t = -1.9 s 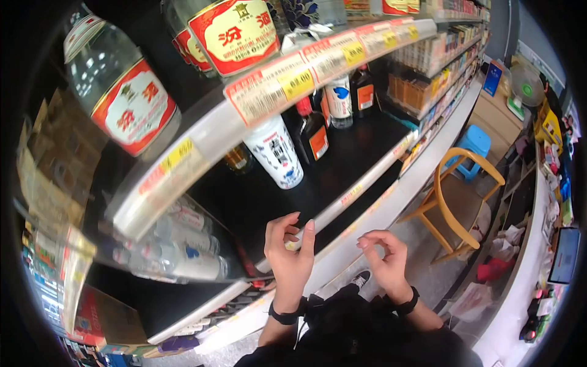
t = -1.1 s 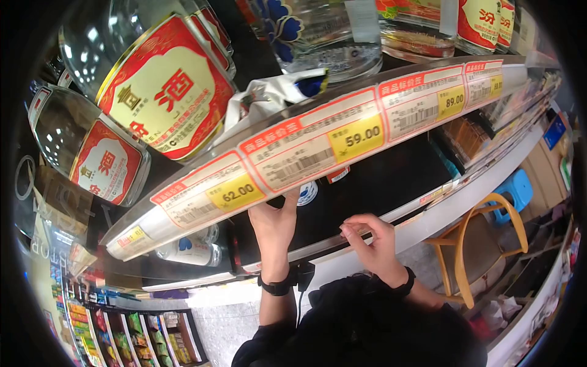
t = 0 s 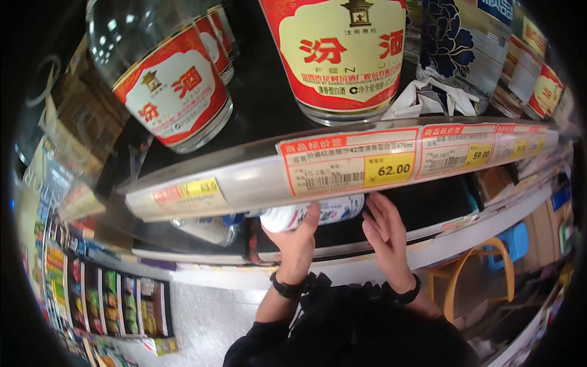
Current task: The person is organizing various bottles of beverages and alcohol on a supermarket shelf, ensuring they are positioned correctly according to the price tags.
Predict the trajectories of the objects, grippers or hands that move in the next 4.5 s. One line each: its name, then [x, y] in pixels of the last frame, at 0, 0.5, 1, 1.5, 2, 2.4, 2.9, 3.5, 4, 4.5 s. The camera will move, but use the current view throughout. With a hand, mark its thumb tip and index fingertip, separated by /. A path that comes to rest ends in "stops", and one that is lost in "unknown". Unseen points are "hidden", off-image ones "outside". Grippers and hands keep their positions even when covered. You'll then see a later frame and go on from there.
white liquor bottle with blue cap: [312, 213] [314, 235] [249, 348] [146, 307] [124, 234] [144, 205] [158, 201] [176, 184] [159, 183] [159, 183]
left hand: [315, 203]/[287, 182] [345, 249]/[306, 197] [275, 366]/[237, 340] [179, 313]/[134, 286] [149, 238]/[122, 215] [164, 208]/[147, 183] [168, 203]/[156, 178] [184, 200]/[187, 188] [152, 214]/[158, 214] [267, 293]/[267, 292]
right hand: [363, 223]/[375, 193] [362, 249]/[387, 226] [296, 324]/[325, 306] [197, 299]/[200, 283] [159, 250]/[161, 232] [161, 243]/[163, 227] [165, 245]/[167, 226] [170, 234]/[177, 219] [171, 234]/[179, 220] [312, 317]/[317, 313]

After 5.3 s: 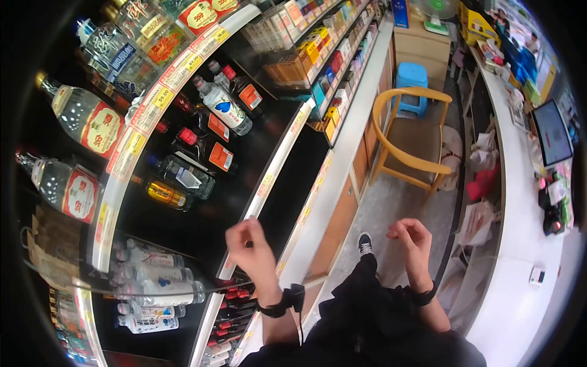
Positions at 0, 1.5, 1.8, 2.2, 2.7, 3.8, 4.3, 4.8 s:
dark flask with red cap and orange label: [209, 150] [238, 171] [255, 190] [271, 272] [263, 339] outside [162, 360] [157, 333]
left hand: [254, 218]/[252, 221] [242, 165]/[221, 179] [272, 191]/[243, 199] [277, 281]/[243, 267] [273, 354]/[242, 342] outside [167, 354]/[158, 350] [161, 326]/[152, 321]
right hand: [397, 224]/[395, 223] [333, 161]/[321, 156] [326, 203]/[301, 182] [301, 267]/[283, 248] [303, 325]/[284, 306] outside/[175, 356] [190, 366]/[176, 345] outside/[188, 350]

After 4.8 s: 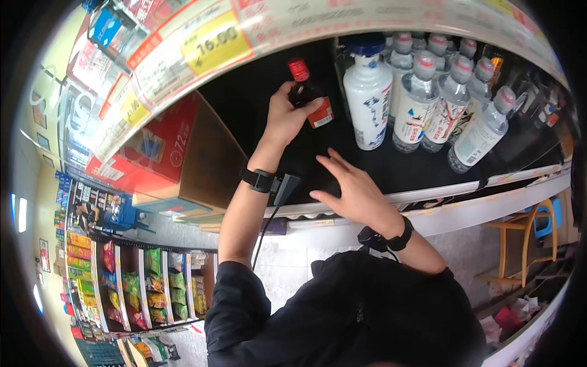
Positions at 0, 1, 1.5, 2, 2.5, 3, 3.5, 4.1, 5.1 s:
dark flask with red cap and orange label: [310, 97] [313, 74] stops
dark flask with red cap and orange label: [557, 117] [557, 117] [557, 117] [557, 117] [557, 117] [557, 117] [546, 95] [549, 106] [540, 160]
left hand: [321, 97]/[309, 82] [282, 82]/[249, 58] [430, 210]/[423, 214] [492, 203]/[484, 205] [530, 173]/[527, 175] [557, 134]/[553, 108] [546, 91]/[539, 72] [549, 96]/[542, 86] [543, 141]/[540, 135]
right hand: [315, 193]/[323, 154] [359, 213]/[361, 176] [464, 241]/[469, 226] [505, 222]/[506, 217] [526, 175]/[526, 171] [546, 166]/[546, 164] [553, 163]/[551, 160] [551, 171]/[550, 167] [529, 184]/[524, 169]

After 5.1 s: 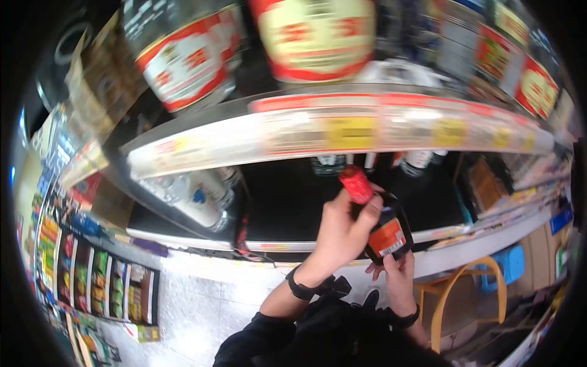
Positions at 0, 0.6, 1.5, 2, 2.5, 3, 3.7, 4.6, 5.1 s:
dark flask with red cap and orange label: [382, 225] [344, 269] [214, 306] [124, 217] [148, 174] [157, 163] [167, 158] [152, 151] [152, 151]
left hand: [375, 197]/[377, 188] [334, 260]/[337, 243] [204, 324]/[197, 285] [141, 222]/[131, 202] [163, 178]/[159, 161] [172, 164]/[166, 147] [182, 155]/[171, 131] [141, 189]/[133, 205] [173, 217]/[162, 225]
right hand: [382, 254]/[386, 234] [347, 292]/[351, 282] [233, 321]/[240, 310] [159, 253]/[171, 232] [156, 237]/[158, 226] [160, 233]/[159, 228] [167, 237]/[169, 229] [174, 230]/[175, 237] [196, 235]/[198, 248]

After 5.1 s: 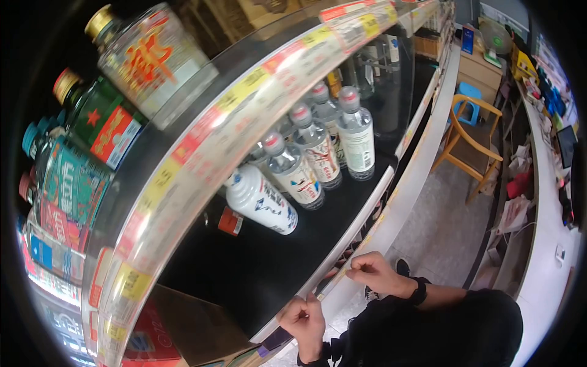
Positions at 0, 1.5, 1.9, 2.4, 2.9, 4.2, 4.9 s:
water bottle with pink cap and blue-patterned label: [403, 55] [403, 55] [399, 66] [396, 77] [413, 65] [443, 195] [361, 188]
left hand: [307, 290]/[307, 313] [425, 153]/[426, 167] [415, 162]/[417, 175] [430, 155]/[433, 169] [436, 157]/[439, 171] [418, 231]/[399, 235] [358, 221]/[324, 224]
right hand: [347, 272]/[364, 276] [434, 105]/[434, 85] [394, 71]/[396, 54] [386, 67]/[383, 59] [410, 78]/[404, 67] [427, 234]/[402, 210] [390, 244]/[369, 206]

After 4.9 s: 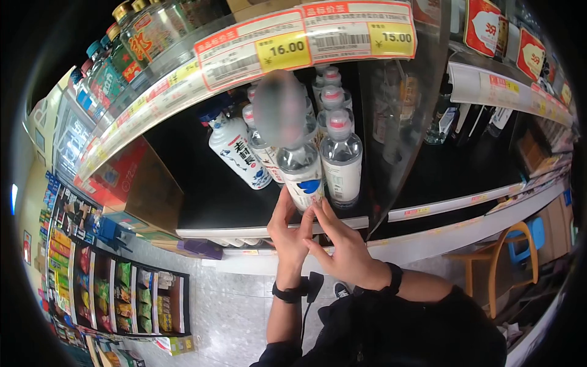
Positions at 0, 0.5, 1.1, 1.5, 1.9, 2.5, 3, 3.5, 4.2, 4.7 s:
water bottle with pink cap and blue-patterned label: [300, 170] [305, 165] [309, 196] stops
water bottle with pink cap and white label: hidden hidden [505, 111] [505, 111] [481, 106] [505, 123] [520, 167] [475, 261] [284, 207] [261, 183]
left hand: [314, 203]/[290, 181] [319, 197]/[295, 175] [293, 216]/[289, 214] [340, 230]/[339, 243] [358, 256]/[357, 265] [383, 256]/[378, 263] [401, 258]/[397, 261] [390, 293]/[386, 279] [300, 258]/[267, 211] [265, 225]/[253, 191]
right hand: [309, 242]/[320, 198] [311, 235]/[325, 190] [364, 246]/[364, 237] [489, 147]/[494, 141] [491, 109]/[498, 101] [500, 122]/[503, 115] [510, 173]/[519, 163] [461, 280]/[480, 218] [284, 228]/[292, 191] [276, 209]/[291, 170]

